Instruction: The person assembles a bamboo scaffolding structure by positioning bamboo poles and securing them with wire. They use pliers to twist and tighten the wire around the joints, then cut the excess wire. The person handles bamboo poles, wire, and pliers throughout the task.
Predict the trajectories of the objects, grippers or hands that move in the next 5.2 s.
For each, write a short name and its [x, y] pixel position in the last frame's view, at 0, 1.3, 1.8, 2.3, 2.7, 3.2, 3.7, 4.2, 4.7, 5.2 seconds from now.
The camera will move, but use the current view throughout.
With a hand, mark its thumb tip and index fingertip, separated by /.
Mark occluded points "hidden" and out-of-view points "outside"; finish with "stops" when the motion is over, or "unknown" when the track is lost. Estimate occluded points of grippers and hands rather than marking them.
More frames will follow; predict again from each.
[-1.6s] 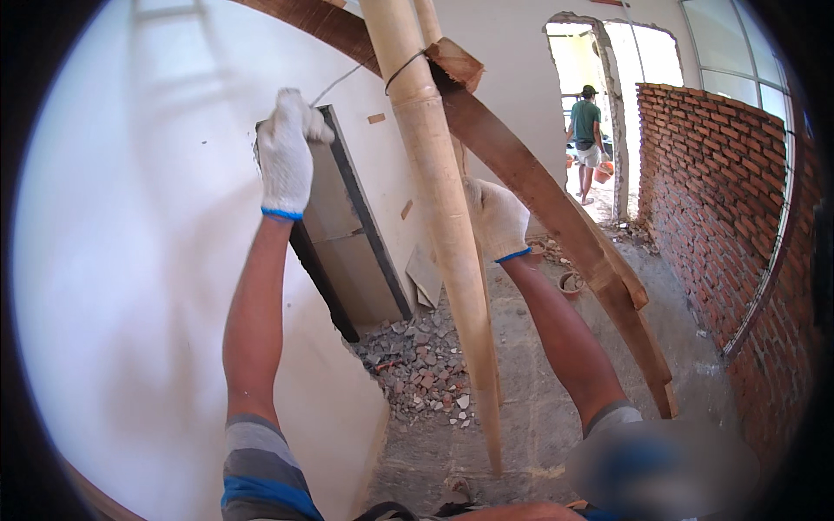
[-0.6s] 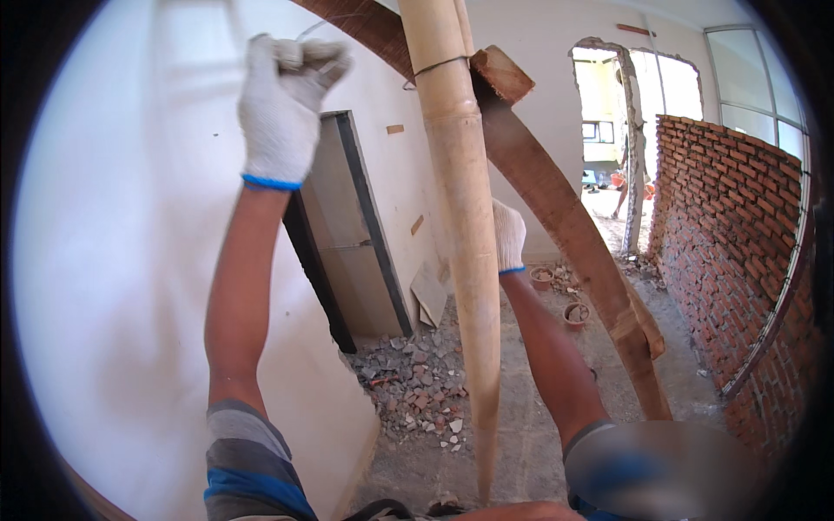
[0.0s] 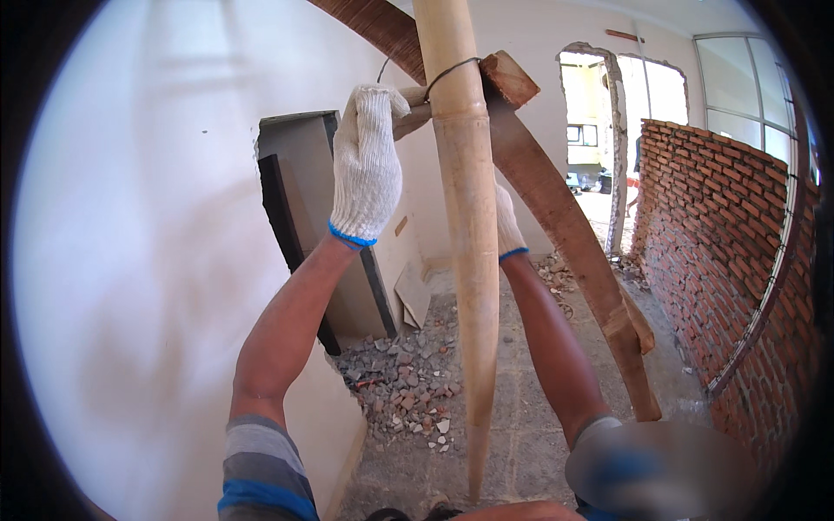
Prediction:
dark metal tie wire: [439, 76] [456, 87] [463, 82] [448, 78] [439, 70] [440, 75] [439, 82] [442, 80] [498, 69] [541, 77]
left hand: [373, 93]/[397, 115] [316, 22]/[356, 60] [326, 56]/[345, 103] [337, 125]/[379, 168] [340, 128]/[380, 166] [349, 123]/[383, 164] [344, 106]/[366, 153] [342, 95]/[368, 147] [470, 19]/[491, 41] [513, 103]/[511, 59]
right hand: [458, 189]/[465, 175] [479, 170]/[490, 152] [472, 170]/[483, 151] [464, 179]/[477, 154] [462, 222]/[468, 204] [509, 233]/[513, 224] [510, 94]/[500, 118] [517, 62]/[507, 97] [522, 64]/[518, 91] [585, 87]/[555, 112]

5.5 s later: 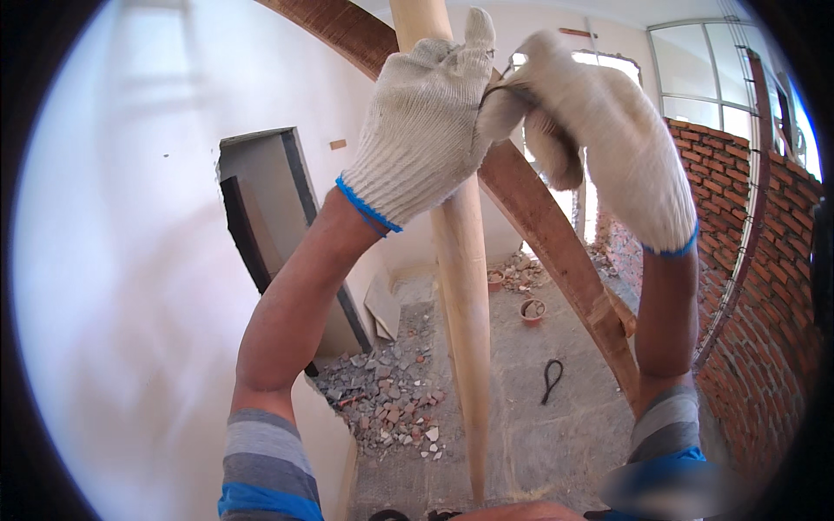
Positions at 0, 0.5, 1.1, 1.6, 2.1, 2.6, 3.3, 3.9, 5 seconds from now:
dark metal tie wire: [496, 85] [514, 75] [464, 80] [423, 88] [429, 84] [438, 92] [412, 91] [445, 135] [424, 109]
left hand: [499, 109]/[493, 65] [504, 100]/[509, 27] [456, 88]/[476, 44] [268, 3]/[293, 35] [227, 117]/[245, 95] [374, 43]/[409, 58] [394, 7]/[406, 51] [470, 78]/[443, 63] [439, 33]/[431, 44]
right hand: [547, 71]/[518, 100] [535, 82]/[506, 61] [517, 36]/[486, 46] [490, 69]/[468, 91] [486, 70]/[460, 85] [472, 73]/[452, 93] [414, 117]/[420, 114] [329, 175]/[328, 152] [402, 160]/[415, 155]

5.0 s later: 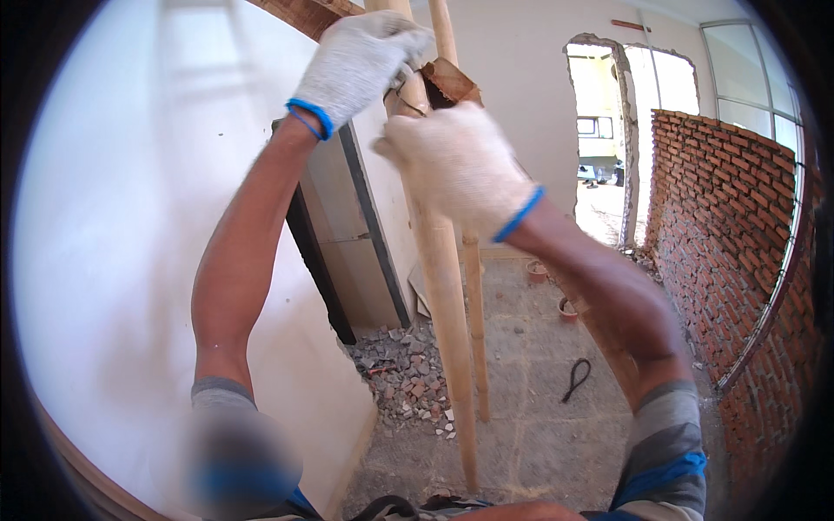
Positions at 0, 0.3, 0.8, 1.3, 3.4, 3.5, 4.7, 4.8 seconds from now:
left hand: [416, 36]/[418, 44] [339, 82]/[348, 59] [366, 57]/[390, 68] [383, 95]/[383, 45] outside outside [358, 500]/[360, 498] [361, 501]/[363, 500]
right hand: [394, 143]/[409, 139] [428, 111]/[441, 99] [448, 83]/[450, 75] [470, 92]/[466, 84] outside outside outside outside

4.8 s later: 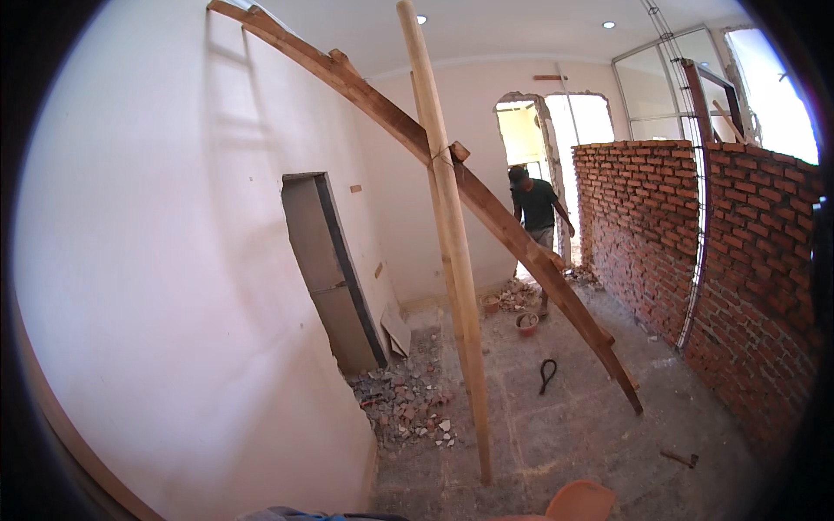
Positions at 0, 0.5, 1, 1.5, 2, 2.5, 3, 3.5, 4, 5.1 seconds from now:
dark metal tie wire: [440, 155] [440, 155] [440, 155] [440, 155] [440, 155] [440, 155] [440, 155] [450, 151] [463, 144] [430, 158]
green-handled pliers: hidden hidden hidden [505, 481] [504, 392] [506, 174] [497, 147] [507, 135] [502, 120] [480, 165]
left hand: [402, 483]/[402, 486] [420, 488]/[420, 491] [462, 496]/[465, 500] [505, 467]/[519, 472] [510, 393]/[513, 395] [453, 225]/[444, 208] [472, 179]/[453, 163] [473, 176]/[450, 158] [470, 176]/[448, 157] [470, 176]/[457, 158]
right hand: [544, 488]/[545, 485] [577, 498]/[580, 494] [609, 510]/[614, 508] [526, 502]/[527, 493] [494, 422]/[503, 402] [514, 204]/[522, 188] [527, 152]/[498, 120] [530, 132]/[512, 110] [509, 109]/[509, 102] [487, 169]/[501, 197]

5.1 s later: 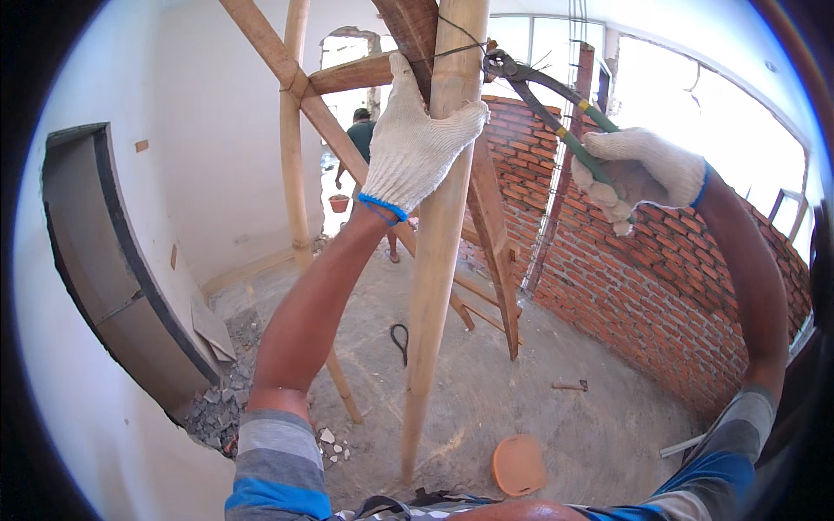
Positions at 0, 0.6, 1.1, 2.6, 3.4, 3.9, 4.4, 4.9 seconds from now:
dark metal tie wire: [472, 46] [457, 46] [464, 45] [468, 48] [453, 42] [469, 45] [464, 46] [456, 43]
green-handled pliers: [550, 107] [577, 110] [585, 82] [543, 128] [537, 106] [557, 103] [535, 124] [554, 101]
left hand: [489, 115]/[421, 69] [490, 51]/[577, 82] [528, 38]/[564, 54] [492, 129]/[500, 105] [527, 82]/[541, 96] [541, 145]/[535, 128] [521, 135]/[533, 125] [539, 80]/[548, 77]
right hand: [586, 127]/[591, 185] [601, 125]/[615, 172] [637, 136]/[629, 67] [584, 125]/[543, 187] [579, 167]/[579, 102] [594, 122]/[593, 158] [552, 170]/[558, 189] [582, 108]/[576, 154]

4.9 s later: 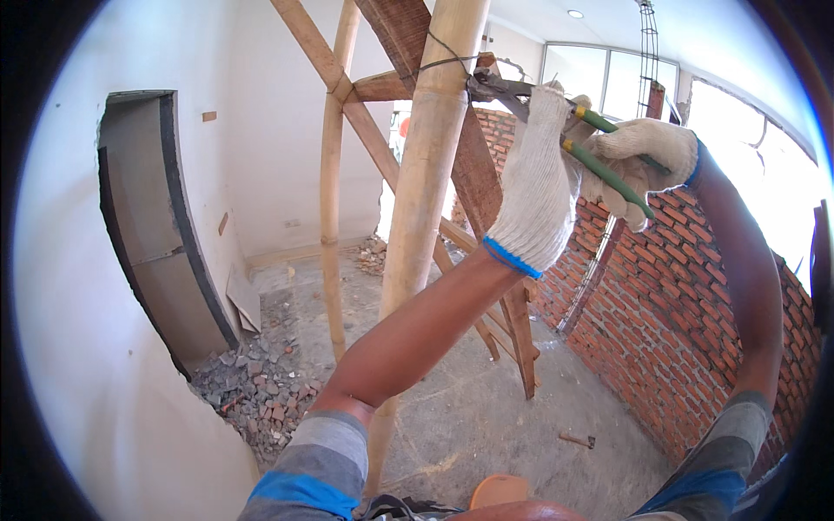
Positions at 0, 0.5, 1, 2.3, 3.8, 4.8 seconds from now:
dark metal tie wire: [457, 59] [454, 58] [476, 62] [452, 57] [467, 60] [441, 55]
green-handled pliers: [567, 126] [559, 120] [581, 109] [529, 142] [558, 132] [535, 110]
left hand: [544, 100]/[564, 99] [552, 109]/[556, 104] [541, 186]/[540, 147] [501, 205]/[512, 186] [581, 121]/[598, 152] [560, 86]/[575, 101]
right hand: [599, 137]/[592, 191] [604, 169]/[608, 102] [620, 161]/[621, 148] [542, 170]/[557, 212] [588, 187]/[595, 202] [590, 152]/[593, 107]

